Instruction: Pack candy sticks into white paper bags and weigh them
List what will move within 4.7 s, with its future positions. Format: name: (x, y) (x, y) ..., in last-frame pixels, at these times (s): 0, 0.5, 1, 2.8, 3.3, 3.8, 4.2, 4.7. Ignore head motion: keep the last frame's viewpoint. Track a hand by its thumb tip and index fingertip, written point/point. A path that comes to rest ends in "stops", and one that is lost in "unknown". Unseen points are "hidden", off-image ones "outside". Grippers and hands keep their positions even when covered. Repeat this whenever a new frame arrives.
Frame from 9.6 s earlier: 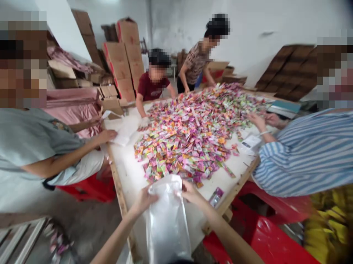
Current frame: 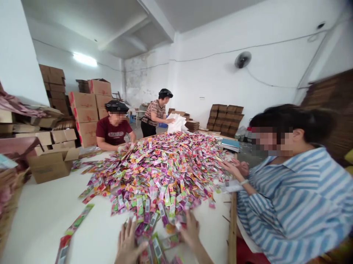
white paper bag: hidden hidden hidden (154, 145) (118, 231) outside outside outside
bunch of candy sticks: (157, 242) (162, 246) (164, 251) hidden outside stops
right hand: (179, 222)/(184, 208) (167, 241)/(170, 219) outside/(169, 232) (149, 145)/(148, 145) outside (141, 259)/(143, 239) outside/(149, 253) outside

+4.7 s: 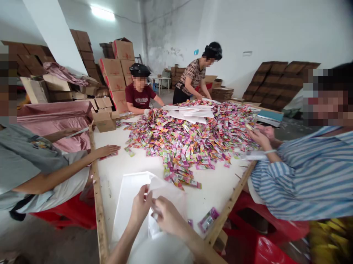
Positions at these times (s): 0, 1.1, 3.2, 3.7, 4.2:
white paper bag: (165, 205) (155, 190) (173, 171) (166, 165) (160, 160)
left hand: (152, 192)/(152, 188) (150, 197)/(143, 186) (153, 152)/(155, 145) unknown
right hand: (155, 214)/(148, 203) (182, 152)/(186, 141) unknown

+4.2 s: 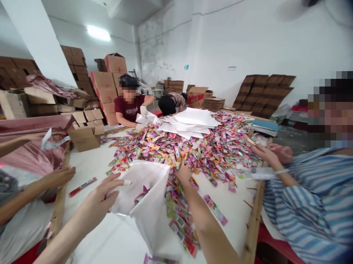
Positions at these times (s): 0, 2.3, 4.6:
white paper bag: (145, 202) (153, 202) (134, 207)
handful of candy sticks: (182, 164) (155, 175) hidden
left hand: (120, 193)/(126, 185) (127, 185)/(136, 164) (137, 189)/(131, 165)
right hand: (174, 174)/(181, 163) (177, 151)/(173, 150) (130, 145)/(137, 136)

